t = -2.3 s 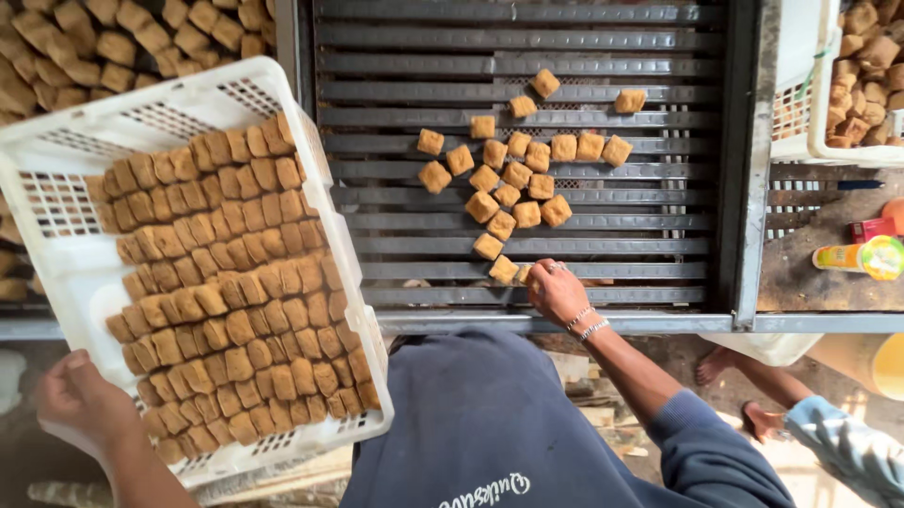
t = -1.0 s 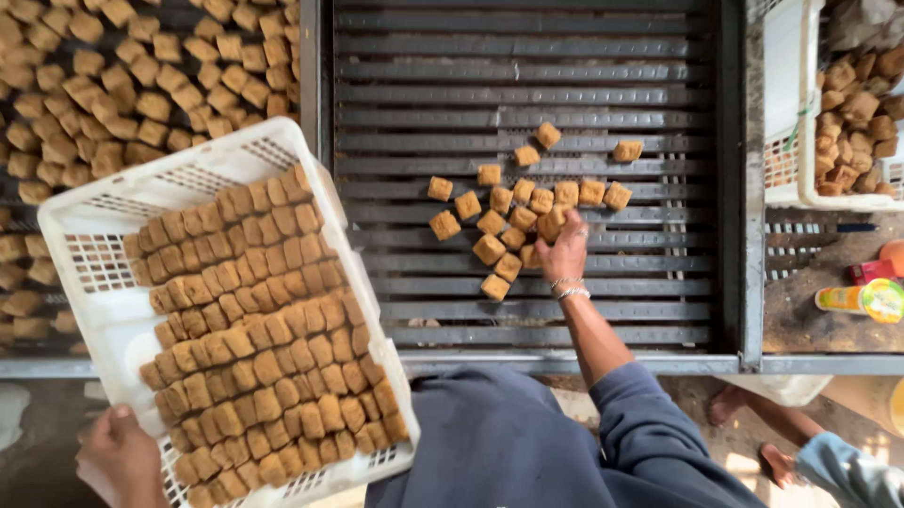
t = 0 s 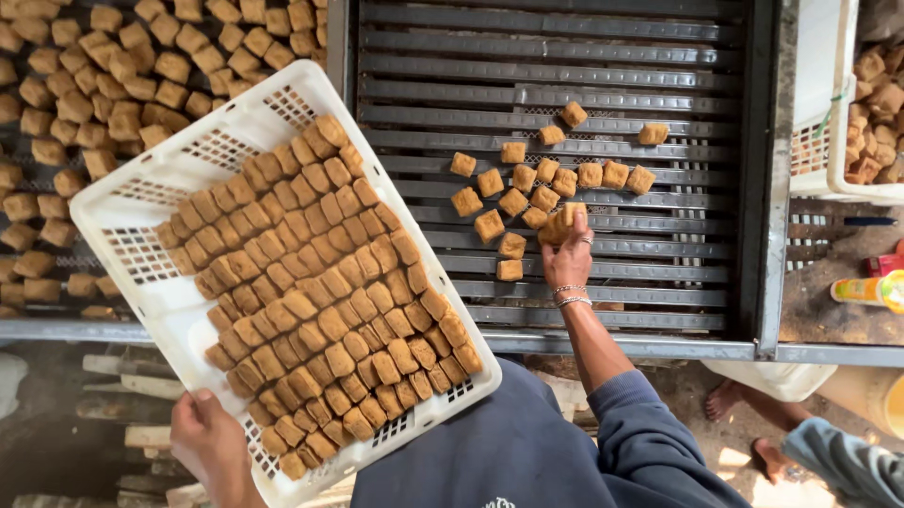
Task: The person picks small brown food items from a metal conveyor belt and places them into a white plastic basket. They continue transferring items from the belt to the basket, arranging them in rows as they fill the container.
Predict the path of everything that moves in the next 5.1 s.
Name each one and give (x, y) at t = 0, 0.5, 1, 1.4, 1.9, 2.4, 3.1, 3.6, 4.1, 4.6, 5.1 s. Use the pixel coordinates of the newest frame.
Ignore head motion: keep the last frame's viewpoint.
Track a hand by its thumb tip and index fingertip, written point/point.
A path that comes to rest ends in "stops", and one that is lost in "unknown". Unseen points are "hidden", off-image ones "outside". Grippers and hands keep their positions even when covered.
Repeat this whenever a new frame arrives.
white plastic basket with rows of fried tofu: (288, 285) (290, 286) (309, 288) (296, 309) (296, 309) (283, 284) (297, 265) (299, 265) (288, 275) stops
handful of fried tofu cubes: (561, 224) (514, 211) (482, 205) (308, 220) (327, 251) hidden hidden hidden hidden hidden hidden
handful of fried tofu cubes: hidden hidden hidden hidden hidden hidden (645, 174) (665, 115) (620, 168) (592, 163) (566, 156)
left hand: (204, 390)/(205, 391) (204, 389)/(205, 386) (206, 391)/(196, 383) (226, 271)/(224, 254) (299, 263)/(302, 259) (307, 260)/(303, 254) (308, 259)/(300, 249) (306, 263)/(298, 254) (308, 254)/(303, 246) stops
right hand: (547, 243)/(580, 210) (502, 231)/(531, 198) (470, 222)/(496, 182) (352, 228)/(315, 201) (333, 232)/(332, 223) (550, 124)/(546, 94) (673, 177)/(680, 166) (652, 126)/(672, 111) (618, 183)/(628, 158) (591, 188)/(588, 166) (571, 189)/(569, 163)

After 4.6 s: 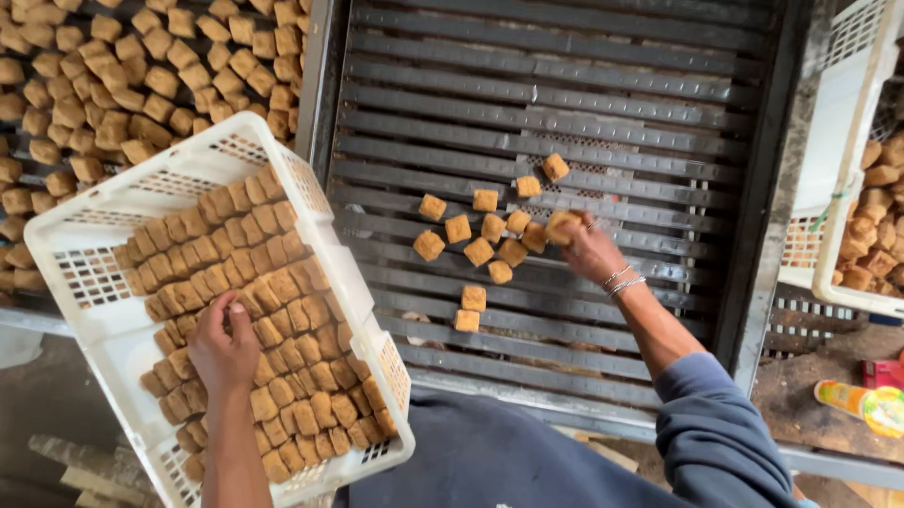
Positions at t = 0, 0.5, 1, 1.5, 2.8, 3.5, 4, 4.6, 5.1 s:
white plastic basket with rows of fried tofu: (226, 317) (222, 315) (248, 324) (273, 323) (273, 323) (235, 312) (234, 313) (236, 319) (235, 307)
handful of fried tofu cubes: (564, 226) (536, 216) (503, 235) (465, 220) (160, 333) hidden hidden hidden hidden
handful of fried tofu cubes: (470, 309) (470, 309) (470, 309) (470, 309) hidden (472, 308) (479, 289) (479, 236) (436, 225)
left hand: (236, 306)/(233, 295) (234, 304)/(230, 291) (233, 308)/(223, 294) (253, 328)/(244, 313) (132, 327)/(157, 333) (131, 350)/(118, 346) (130, 353)/(122, 347) (128, 351)/(119, 345) (126, 348)/(117, 341)
right hand: (560, 251)/(559, 228) (537, 250)/(538, 224) (507, 270)/(511, 236) (440, 245)/(474, 208) (184, 337)/(173, 320) (451, 321)/(481, 316) (458, 303)/(475, 295) (459, 249)/(477, 235) (427, 244)/(437, 222)

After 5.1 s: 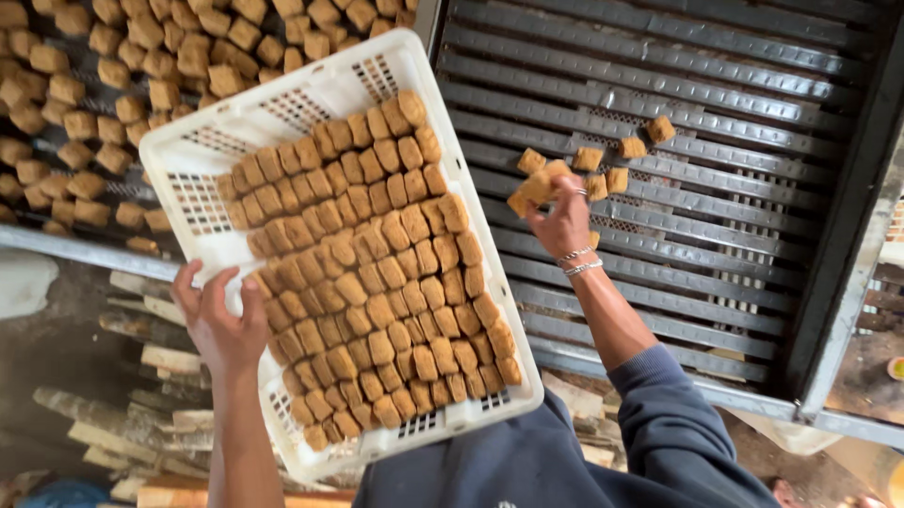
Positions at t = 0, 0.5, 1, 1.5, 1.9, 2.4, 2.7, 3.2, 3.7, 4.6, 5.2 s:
white plastic basket with rows of fried tofu: (343, 257) (349, 273) (341, 261) (339, 280) (321, 283) (323, 275) (336, 283) (359, 284) stops
handful of fried tofu cubes: (538, 189) (524, 196) (623, 212) (612, 152) (533, 155) (564, 112) (509, 12) (369, 204) (361, 225) (385, 207) (399, 199)
left hand: (249, 288)/(238, 281) (246, 293)/(233, 283) (244, 287)/(232, 280) (244, 297)/(233, 287) (238, 302)/(226, 297) (233, 298)/(224, 291) (227, 292)/(215, 281) (350, 202)/(349, 199) (348, 224)/(339, 227) (421, 204)/(392, 190) (430, 195)/(398, 196)
right hand: (530, 207)/(553, 184) (522, 219)/(534, 186) (606, 221)/(657, 202) (587, 179)/(631, 145) (529, 178)/(528, 155) (542, 137)/(563, 100) (510, 94)/outside (411, 201)/(350, 186) (392, 208)/(394, 199) (445, 205)/(415, 180) (442, 187)/(428, 174)

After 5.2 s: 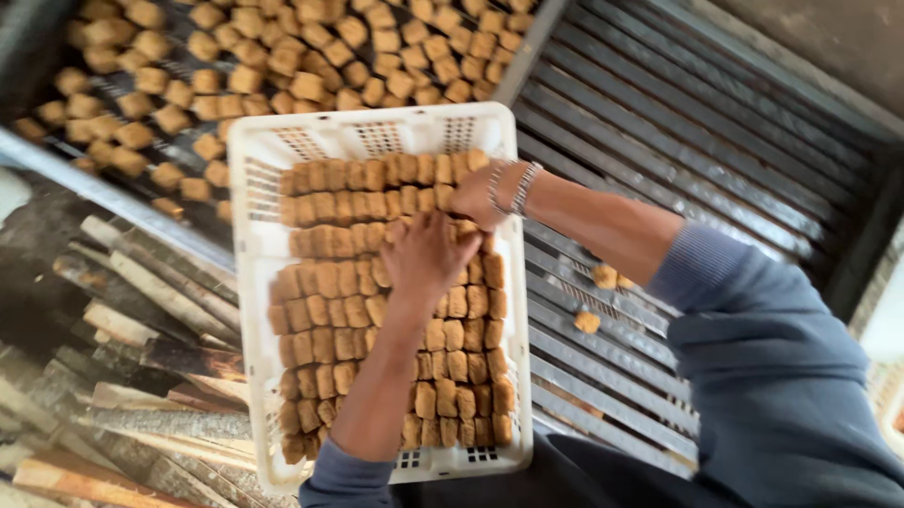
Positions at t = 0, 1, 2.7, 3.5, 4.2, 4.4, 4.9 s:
white plastic basket with rows of fried tofu: (379, 299) (379, 299) hidden (219, 237) (240, 264) (288, 261) (338, 257)
left hand: (480, 238)/(445, 230) (589, 314)/(561, 281) unknown
right hand: (487, 233)/(476, 217) (612, 312)/(597, 243) outside (799, 402)/(793, 395) (686, 345)/(683, 337) (557, 304)/(547, 294) (437, 258)/(451, 220)

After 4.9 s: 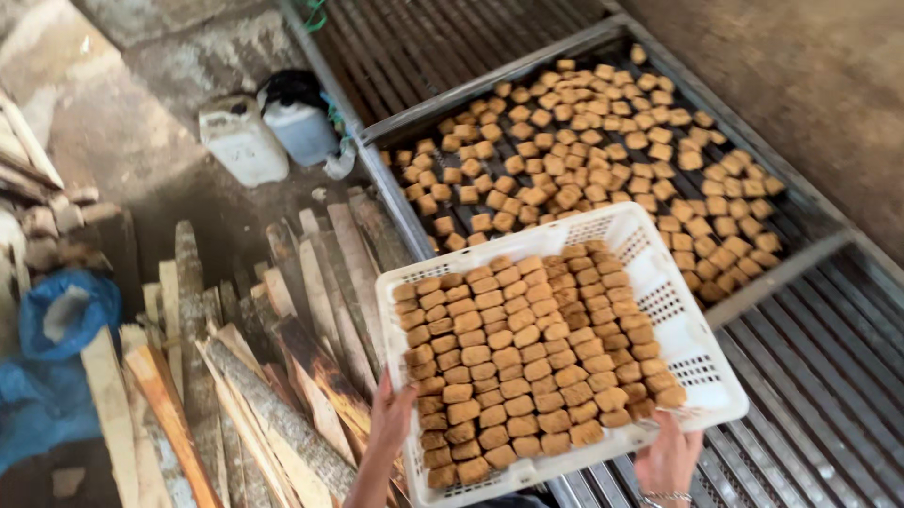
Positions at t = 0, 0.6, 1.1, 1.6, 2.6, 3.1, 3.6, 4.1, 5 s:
white plastic basket with rows of fried tofu: (551, 353) (456, 246) (414, 179) (410, 156) (392, 122) (384, 70) (389, 59) (383, 53) (415, 27)
left hand: (413, 381)/(389, 358) (338, 295)/(321, 274) (302, 229)/(294, 209) (289, 177)/(268, 167) (316, 42)/(308, 62) outside/(322, 5) outside outside outside
right hand: (658, 404)/(678, 381) (579, 257)/(631, 241) (529, 162)/(539, 150) (531, 158)/(535, 148) (513, 110)/(517, 105) (506, 59)/(515, 46) (444, 54)/(453, 58) (405, 71)/(410, 70) (453, 45)/(455, 50)

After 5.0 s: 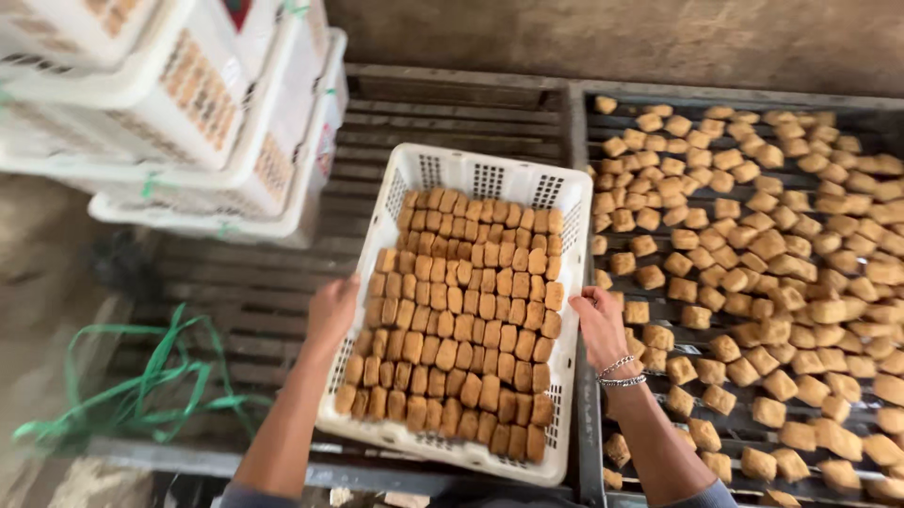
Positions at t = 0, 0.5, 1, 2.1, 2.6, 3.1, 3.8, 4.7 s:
white plastic basket with rows of fried tofu: (459, 310) (484, 326) (487, 333) (471, 298) (457, 299) (454, 296) (441, 311) (478, 326)
handful of fried tofu cubes: hidden hidden hidden (788, 456) (805, 459) (800, 416) (747, 386) (695, 321)
left hand: (357, 276)/(353, 294) (373, 312)/(367, 332) (494, 272)/(481, 274) (394, 260)/(390, 251) (371, 276)/(364, 272) (373, 284)/(367, 282) (354, 309)/(346, 306) (389, 296)/(377, 292)
right hand: (571, 295)/(570, 295) (596, 309)/(594, 303) (516, 255)/(528, 260) (806, 425)/(805, 417) (791, 468)/(804, 473) (780, 419)/(812, 417) (716, 394)/(759, 382) (664, 334)/(704, 316)

